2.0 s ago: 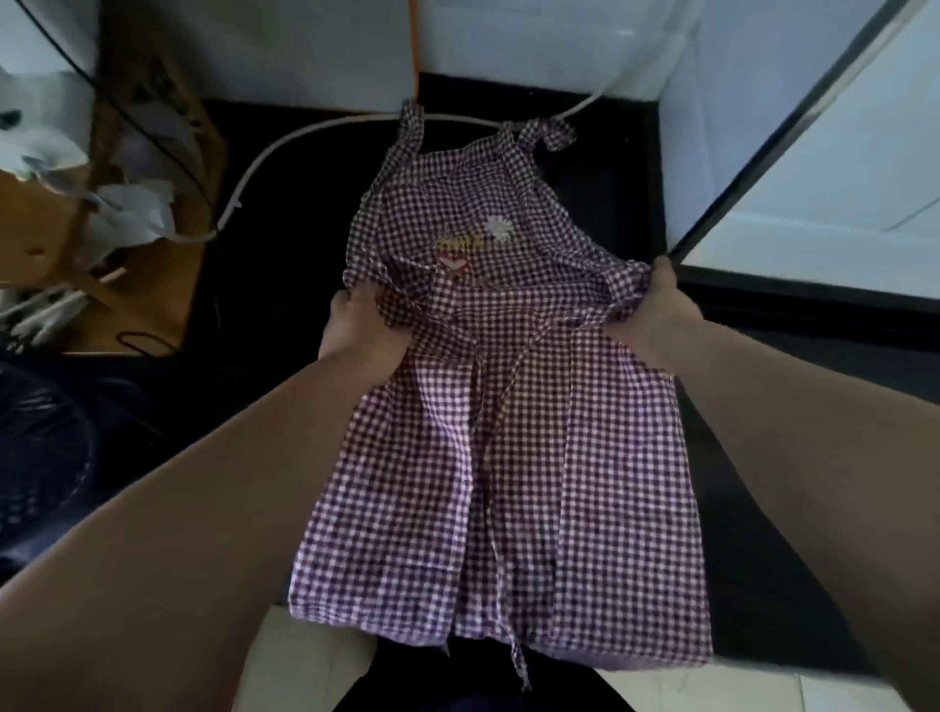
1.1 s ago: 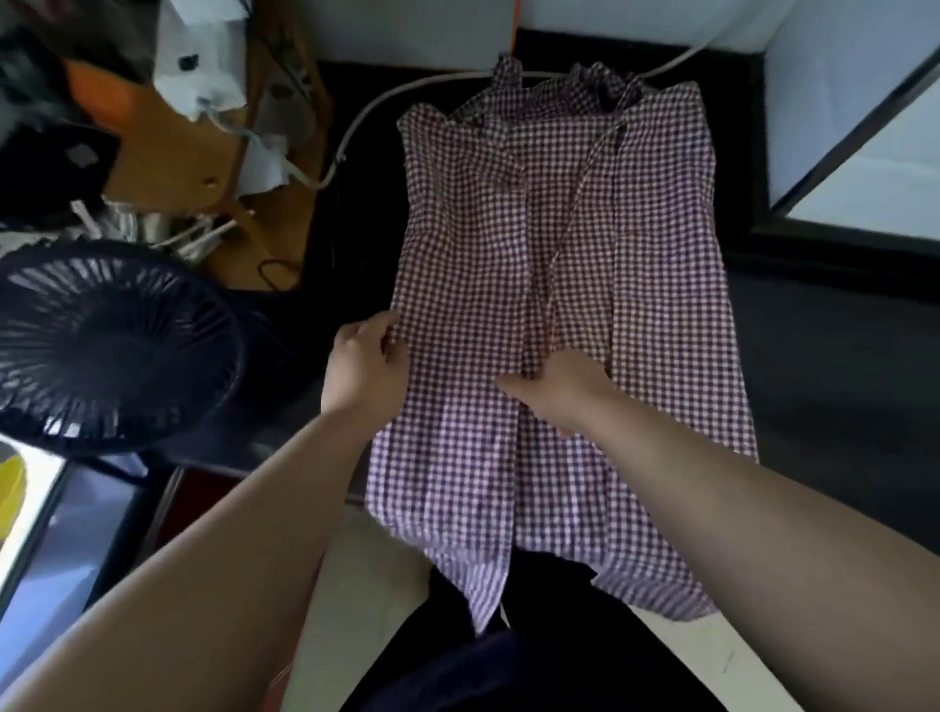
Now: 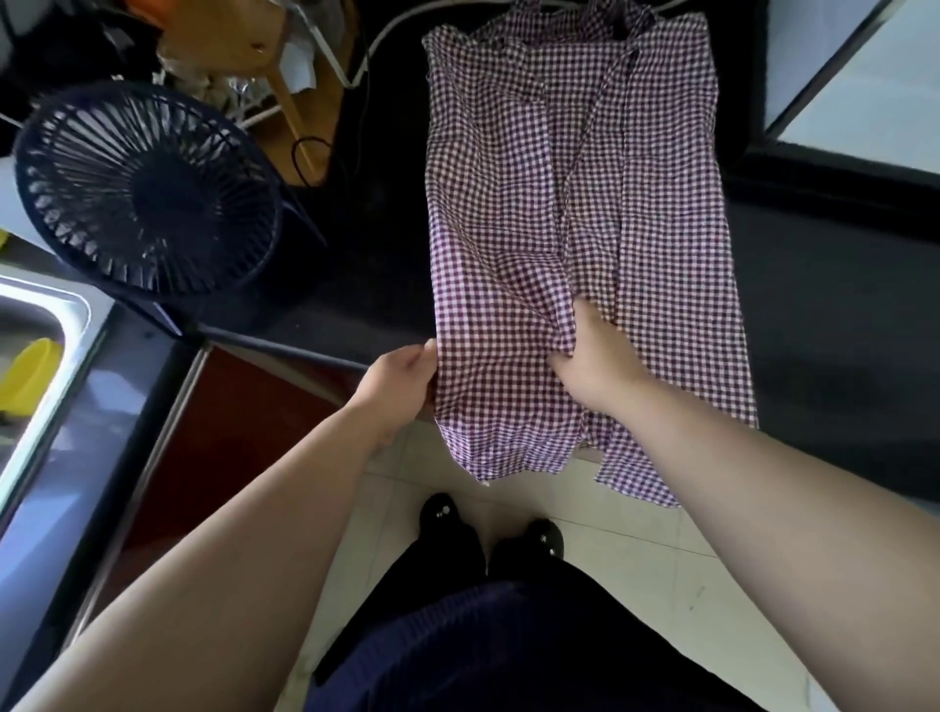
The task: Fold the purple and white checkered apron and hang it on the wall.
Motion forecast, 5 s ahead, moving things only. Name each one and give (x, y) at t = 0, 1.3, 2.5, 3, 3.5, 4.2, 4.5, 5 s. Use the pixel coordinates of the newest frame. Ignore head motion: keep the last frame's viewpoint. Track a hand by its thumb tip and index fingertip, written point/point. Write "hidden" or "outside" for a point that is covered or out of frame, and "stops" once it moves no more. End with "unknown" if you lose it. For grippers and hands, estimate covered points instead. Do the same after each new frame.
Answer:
purple and white checkered apron: (580, 228) (559, 233) (581, 225) (570, 230) (553, 218) (548, 223) (551, 208) (549, 216)
left hand: (437, 339)/(455, 365) (465, 257)/(475, 248) (537, 189)/(518, 170) (532, 169)/(543, 184) (477, 162)/(491, 172) (517, 281)/(511, 202) (503, 219)/(493, 191) (522, 314)/(483, 301)
right hand: (548, 348)/(566, 297) (585, 225)/(581, 229) (758, 10)/outside (623, 199)/(623, 212) (553, 232)/(560, 244) (561, 257)/(603, 226) (566, 206)/(590, 177) (574, 315)/(590, 323)

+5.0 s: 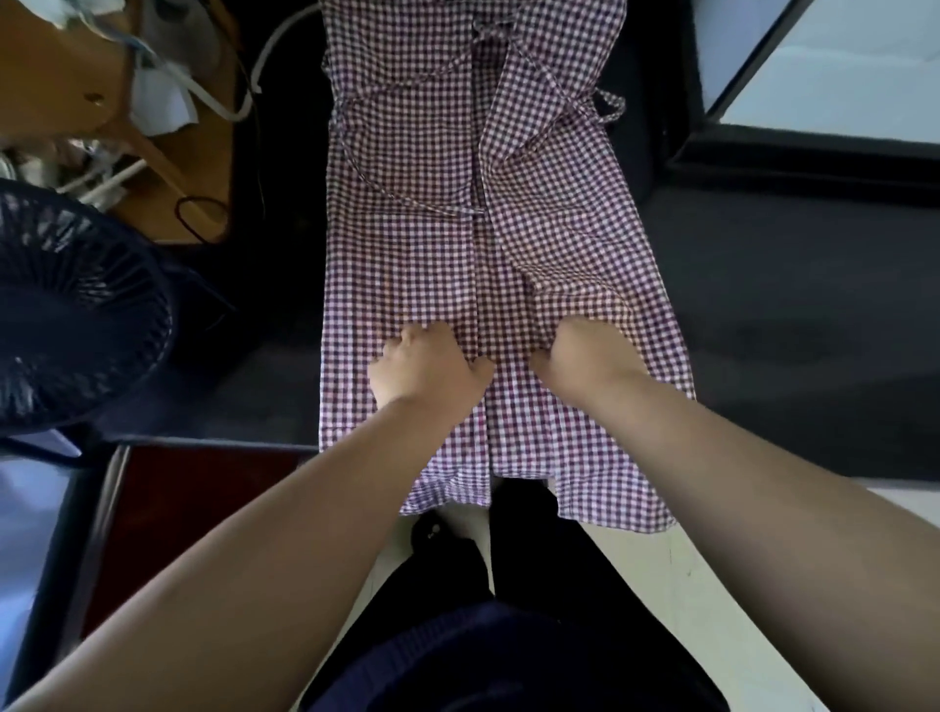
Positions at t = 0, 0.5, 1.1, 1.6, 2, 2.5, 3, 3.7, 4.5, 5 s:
purple and white checkered apron: (492, 242) (501, 245) (489, 249) (484, 242) (490, 250) (496, 259) (498, 262) (492, 252) (484, 250) (491, 255)
left hand: (480, 355)/(434, 344) (495, 327)/(478, 347) (457, 373)/(436, 317) (391, 366)/(332, 308) (415, 375)/(386, 303) (507, 424)/(441, 394) (503, 427)/(487, 430) (456, 399)/(459, 356) (465, 309)/(438, 328) (518, 156)/(503, 167)
right hand: (536, 347)/(555, 351) (557, 343)/(554, 340) (502, 364)/(499, 324) (466, 349)/(498, 301) (496, 332)/(524, 319) (499, 425)/(538, 433) (526, 414)/(543, 431) (520, 380)/(523, 349) (512, 293)/(511, 291) (585, 143)/(584, 133)

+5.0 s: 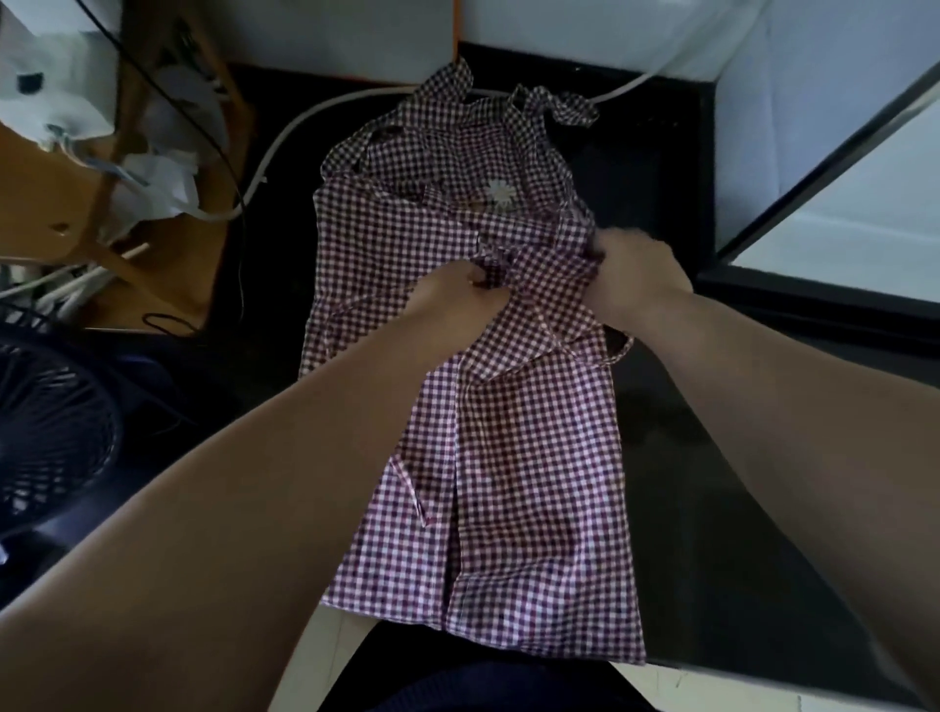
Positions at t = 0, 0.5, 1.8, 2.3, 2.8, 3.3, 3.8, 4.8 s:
purple and white checkered apron: (470, 374) (473, 367) (460, 358) (458, 367) (459, 359) (460, 363) (460, 355) (468, 346)
left hand: (506, 282)/(491, 288) (459, 278)/(462, 278) (378, 230)/(386, 256) (378, 214)/(378, 225) (311, 217)/(299, 229) (317, 235)/(285, 202) (427, 374)/(368, 279) (434, 411)/(405, 344)
right hand: (580, 273)/(582, 258) (586, 252)/(599, 268) (468, 273)/(478, 294) (525, 248)/(524, 248) (579, 211)/(599, 236) (620, 253)/(676, 185) (472, 383)/(512, 314) (486, 422)/(507, 351)

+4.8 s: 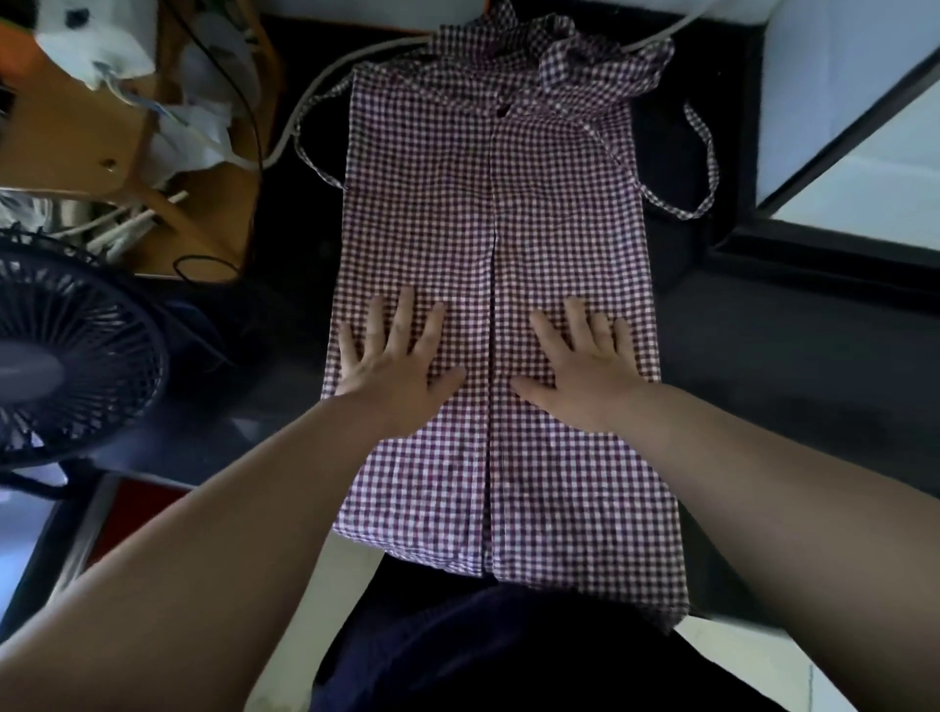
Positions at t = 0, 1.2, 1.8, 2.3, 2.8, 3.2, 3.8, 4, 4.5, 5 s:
purple and white checkered apron: (496, 301) (512, 352) (523, 352) (534, 330) (514, 282) (516, 276) (524, 288) (524, 291) (532, 295) (519, 282)
left hand: (461, 364)/(433, 299) (497, 580)/(495, 530) (493, 576)/(497, 523) (461, 519)/(479, 481) (494, 440)/(471, 422) (504, 435)/(480, 426) (530, 478)/(522, 457) (541, 479)/(522, 453) (516, 494)/(522, 450) (370, 447)/(373, 482)
right hand: (512, 376)/(534, 308) (553, 563)/(552, 520) (563, 561)/(558, 524) (557, 522)/(561, 517) (540, 434)/(552, 423) (552, 435)/(561, 422) (586, 466)/(579, 432) (665, 449)/(666, 447) (531, 484)/(527, 452) (501, 473)/(517, 424)

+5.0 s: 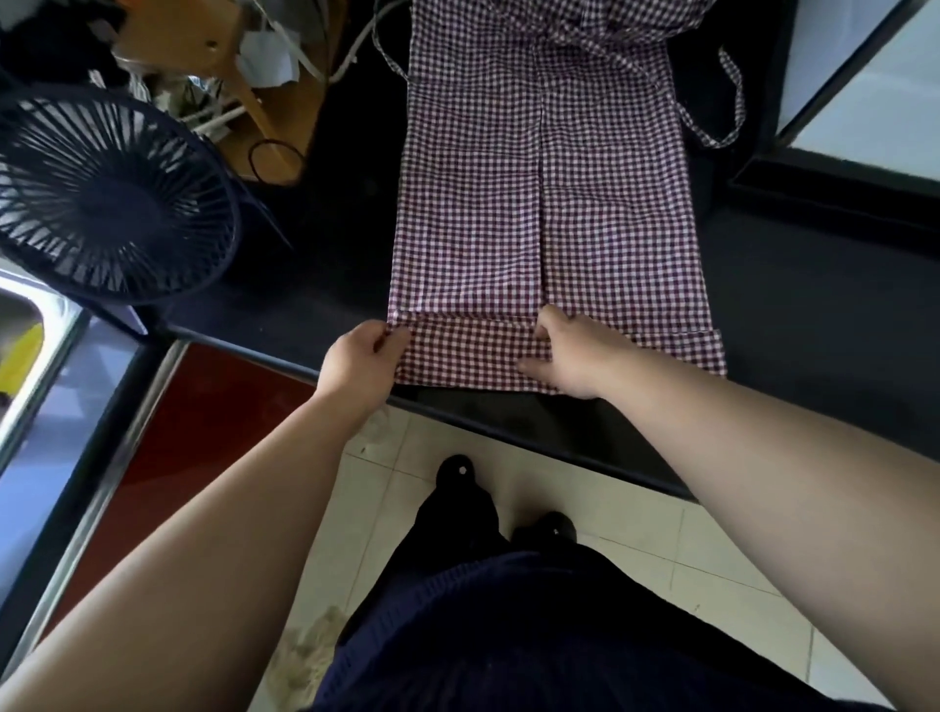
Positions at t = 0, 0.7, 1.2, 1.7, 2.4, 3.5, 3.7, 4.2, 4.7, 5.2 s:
purple and white checkered apron: (546, 179) (548, 166) (532, 171) (529, 167) (532, 167) (528, 170) (530, 172) (528, 185) (521, 181) (527, 163)
left hand: (403, 324)/(402, 353) (499, 406)/(493, 329) (431, 322)/(431, 325) (388, 294)/(359, 304) (477, 363)/(463, 296) (411, 329)/(458, 260) (441, 387)/(462, 288) (442, 320)/(437, 328) (379, 299)/(369, 262) (426, 317)/(436, 306)
right hand: (516, 360)/(534, 325) (549, 362)/(568, 376) (606, 348)/(605, 352) (643, 317)/(654, 320) (563, 367)/(573, 301) (597, 329)/(605, 313) (569, 372)/(576, 301) (607, 313)/(600, 320) (574, 351)/(593, 297) (617, 301)/(623, 318)

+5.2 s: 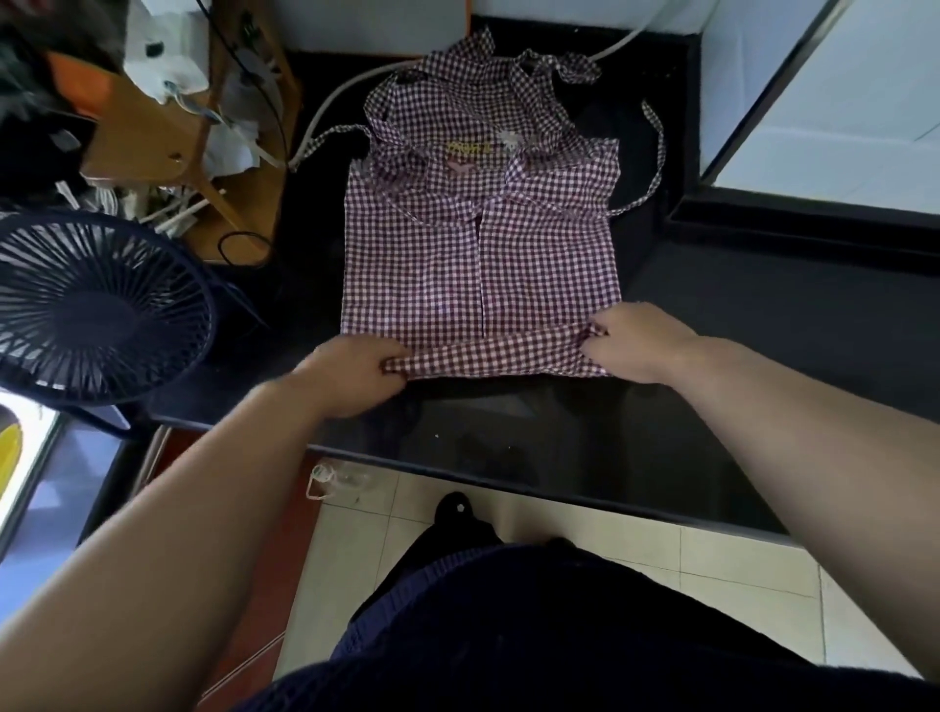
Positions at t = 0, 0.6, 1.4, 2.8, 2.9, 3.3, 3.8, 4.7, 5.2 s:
purple and white checkered apron: (482, 228) (483, 248) (507, 287) (517, 284) (516, 284) (518, 282) (511, 254) (512, 269) (519, 267)
left hand: (405, 378)/(413, 364) (396, 374)/(407, 324) (463, 410)/(469, 400) (461, 382)/(457, 382) (480, 414)/(468, 399) (461, 452)/(481, 382) (461, 316)/(439, 324) (459, 331)/(435, 325) (481, 380)/(467, 307)
right hand: (581, 342)/(589, 357) (551, 349)/(555, 332) (546, 373)/(578, 405) (540, 413)/(553, 390) (547, 403)/(560, 393) (552, 435)/(542, 393) (595, 345)/(571, 307) (597, 325)/(593, 301) (570, 361)/(570, 316)

